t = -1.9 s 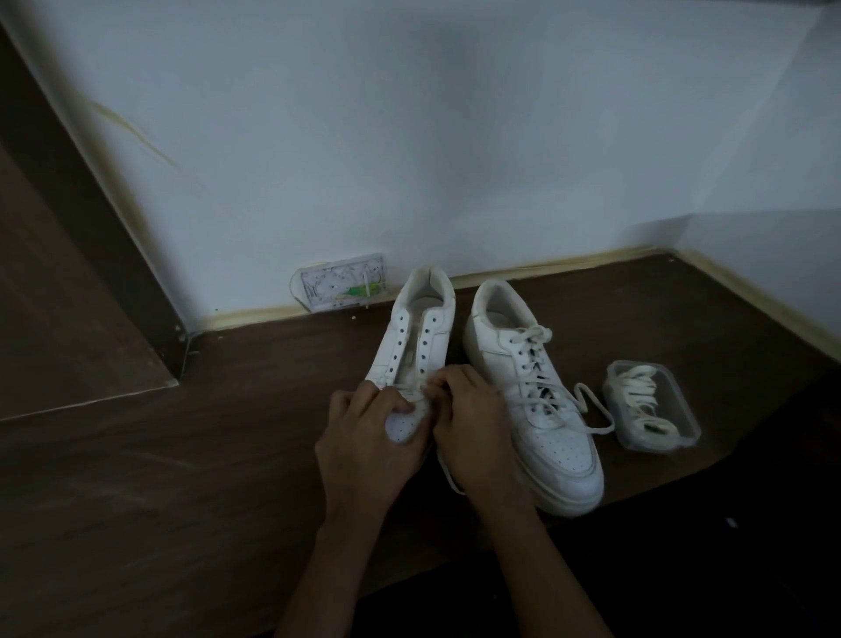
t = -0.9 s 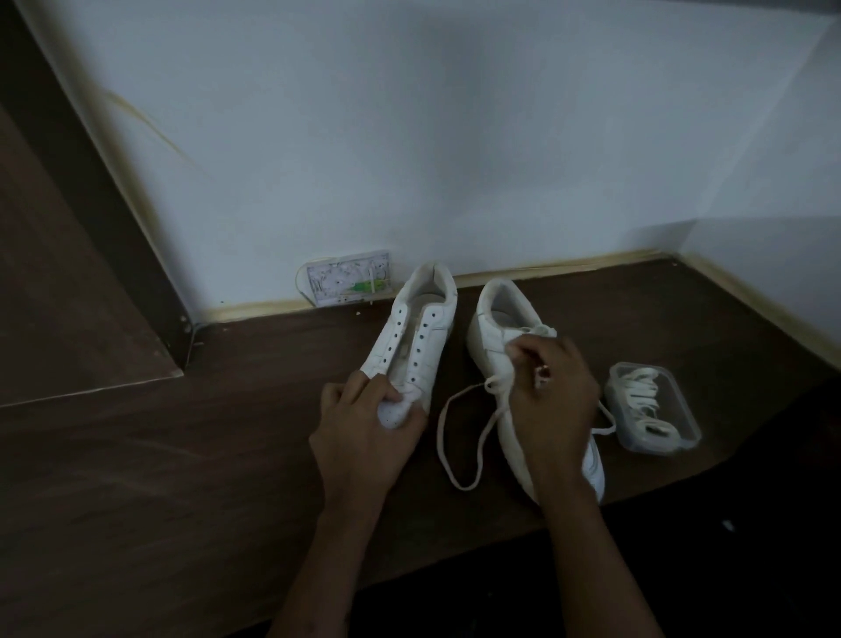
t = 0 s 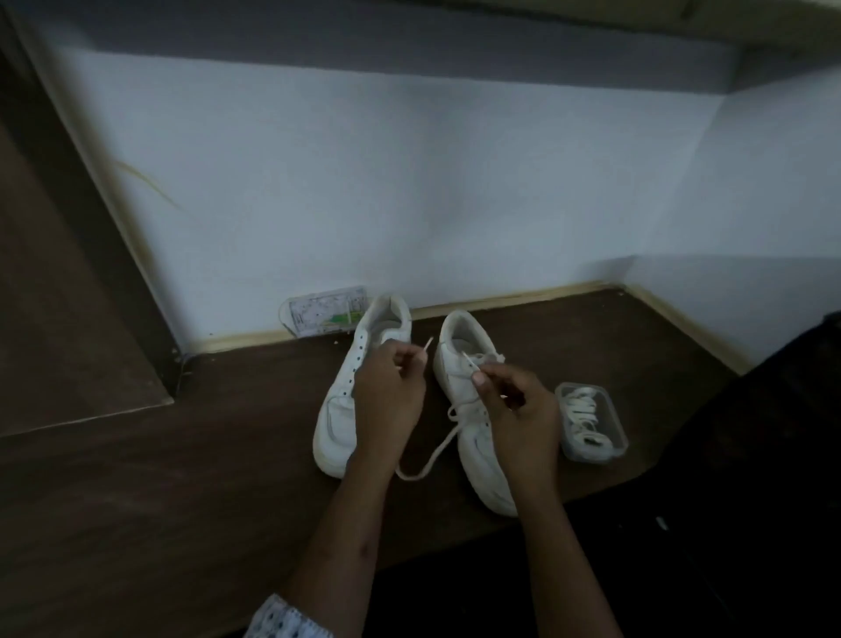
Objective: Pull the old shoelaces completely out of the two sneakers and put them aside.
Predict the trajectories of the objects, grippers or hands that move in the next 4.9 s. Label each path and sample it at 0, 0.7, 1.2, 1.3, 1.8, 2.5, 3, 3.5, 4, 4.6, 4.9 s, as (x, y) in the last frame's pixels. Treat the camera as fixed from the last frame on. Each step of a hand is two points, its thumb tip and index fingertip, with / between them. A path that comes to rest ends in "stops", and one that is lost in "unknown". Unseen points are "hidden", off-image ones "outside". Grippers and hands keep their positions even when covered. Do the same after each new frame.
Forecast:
white sneaker: (478, 410) (478, 410) (478, 410) (478, 410) (478, 410) (478, 410) (478, 410) (482, 408) (442, 418) (447, 423) (447, 423)
white flat shoelace: (442, 434) (457, 276) (442, 258) (449, 272) (384, 282) (387, 351) (284, 385) (280, 419) stops
white flat shoelace: (490, 372) (490, 372) (490, 372) (490, 372) (490, 372) (490, 372) (490, 372) (489, 384) (447, 397) (449, 388) (454, 386)
left hand: (421, 351)/(426, 350) (473, 169)/(465, 188) (405, 227)/(424, 268) (418, 229)/(433, 269) (303, 203)/(331, 229) (372, 307)/(408, 318) (281, 384)/(271, 390) (393, 409)/(354, 356) (389, 426)/(341, 370) (440, 386)/(443, 375) (440, 368)/(445, 375)
right hand: (475, 374)/(478, 364) (476, 185)/(452, 193) (552, 294)/(541, 294) (519, 315)/(545, 319) (435, 292)/(408, 323) (373, 319)/(364, 307) (464, 393)/(456, 384) (472, 416)/(508, 381) (415, 432)/(457, 391) (455, 382)/(455, 374) (489, 375)/(482, 368)

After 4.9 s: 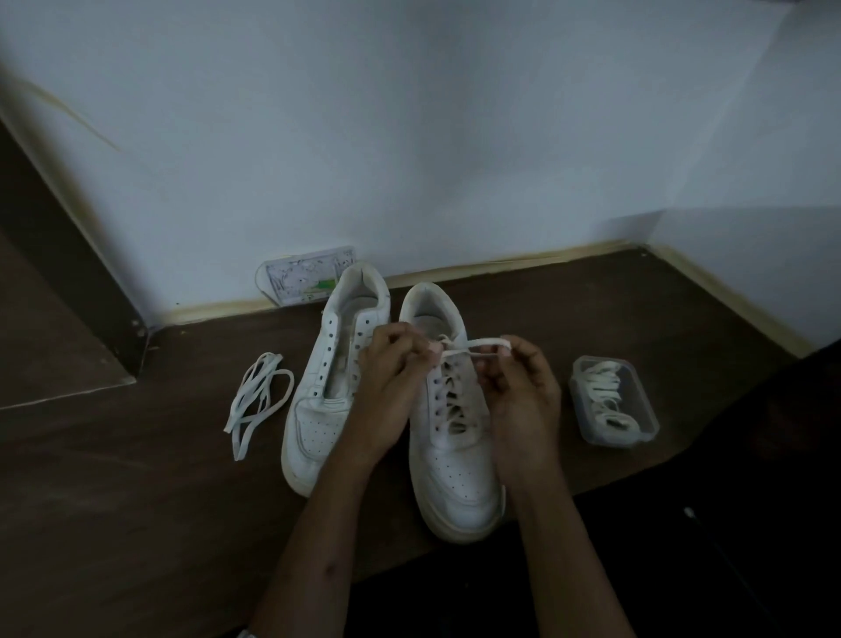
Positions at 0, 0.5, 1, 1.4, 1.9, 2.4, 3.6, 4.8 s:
white flat shoelace: (456, 364) (458, 362) (451, 375) (450, 380) (451, 376) (446, 362) (460, 362) (451, 376)
left hand: (439, 343)/(445, 352) (432, 343)/(443, 346) (439, 349)/(436, 361) (451, 362)/(440, 351) (450, 347)/(445, 331) (369, 312)/(382, 331) (445, 361)/(438, 350) (438, 349)/(438, 338)
right hand: (498, 351)/(490, 342) (541, 352)/(520, 360) (515, 357)/(513, 357) (464, 376)/(463, 366) (463, 368)/(464, 347) (456, 369)/(458, 341) (508, 345)/(522, 323) (449, 390)/(458, 370)

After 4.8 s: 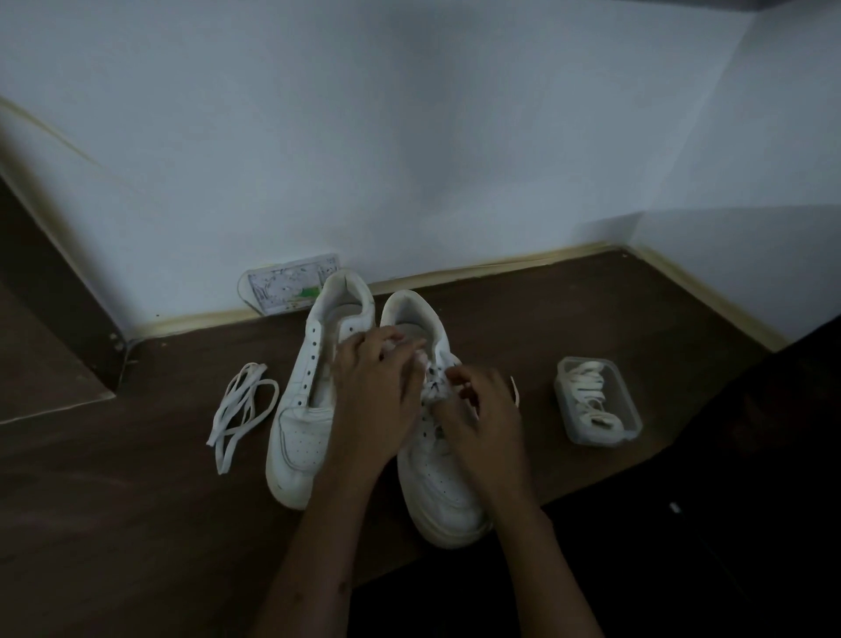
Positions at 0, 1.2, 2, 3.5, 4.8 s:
white sneaker: (435, 416) (424, 401) (424, 400) (426, 401) (429, 405)
white flat shoelace: (436, 381) (422, 371) (426, 373) (409, 374) (421, 370)
left hand: (422, 355)/(422, 343) (398, 330)/(408, 354) (379, 315)/(379, 320) (341, 372)/(350, 355) (418, 404)/(401, 370)
right hand: (434, 396)/(442, 375) (398, 408)/(454, 347) (396, 408)/(453, 347) (398, 409)/(458, 356) (428, 349)/(432, 335)

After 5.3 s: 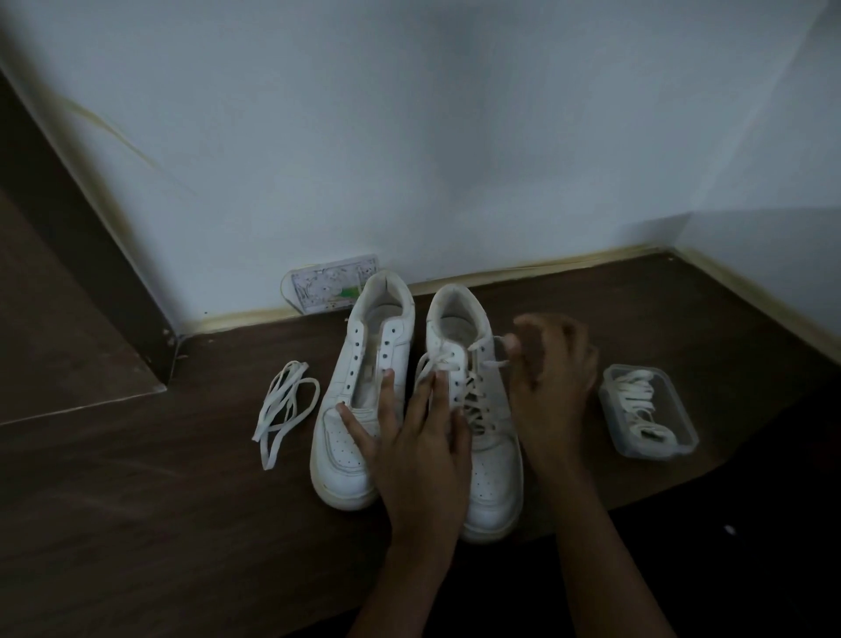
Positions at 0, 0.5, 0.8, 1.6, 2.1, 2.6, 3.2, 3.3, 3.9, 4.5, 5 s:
left hand: (461, 409)/(443, 373) (462, 408)/(445, 375) (463, 407)/(453, 358) (450, 356)/(443, 359) (456, 373)/(430, 340) (465, 377)/(450, 330) (466, 375)/(457, 327) (466, 374)/(454, 331) (467, 368)/(451, 332) (461, 378)/(462, 332) (459, 368)/(454, 336)
right hand: (510, 334)/(513, 327) (534, 335)/(538, 340) (486, 348)/(478, 350) (482, 349)/(478, 340) (493, 348)/(489, 353) (483, 345)/(480, 336) (490, 341)/(489, 333) (476, 351)/(473, 350) (527, 348)/(549, 319) (483, 377)/(475, 351) (478, 371)/(467, 349)

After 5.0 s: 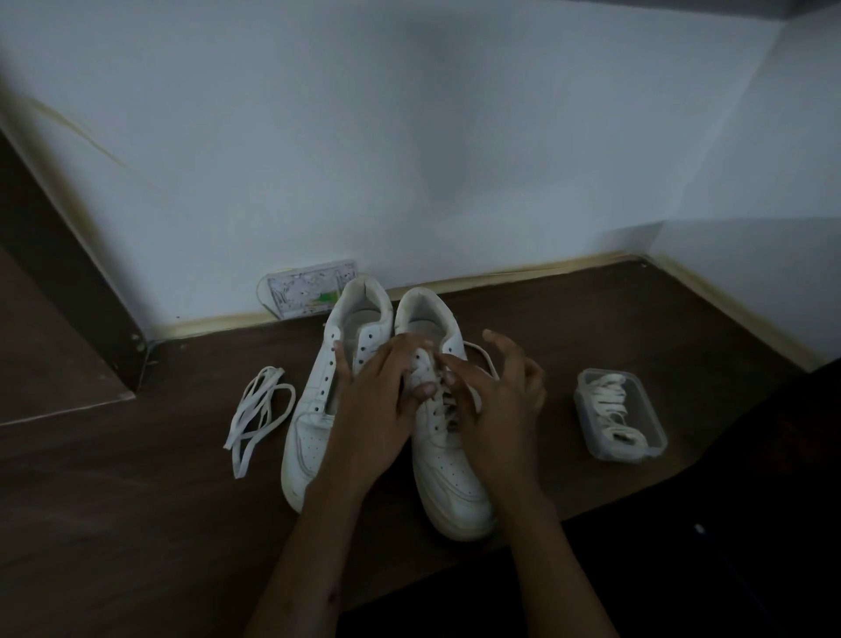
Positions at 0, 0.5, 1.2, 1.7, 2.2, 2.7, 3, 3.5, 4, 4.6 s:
white flat shoelace: (449, 388) (458, 385) (464, 377) (464, 376) (452, 385) (460, 381) (451, 389) (470, 381) (474, 385) (456, 383)
right hand: (454, 376)/(442, 353) (476, 366)/(473, 367) (507, 343)/(503, 333) (508, 343)/(503, 343) (446, 370)/(437, 361) (488, 342)/(483, 335) (452, 370)/(444, 362) (531, 345)/(525, 339) (521, 383)/(525, 358) (418, 425)/(469, 367)

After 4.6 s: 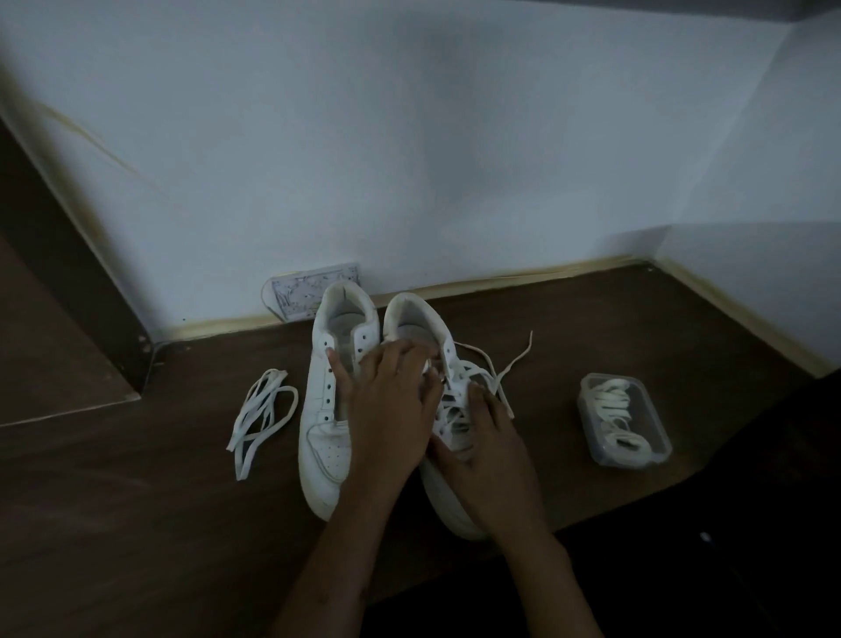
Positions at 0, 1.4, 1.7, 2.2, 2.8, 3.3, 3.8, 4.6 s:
left hand: (435, 369)/(432, 359) (416, 370)/(406, 367) (436, 365)/(432, 367) (435, 349)/(421, 339) (409, 331)/(398, 306) (380, 324)/(382, 330) (352, 365)/(365, 347) (450, 373)/(454, 377)

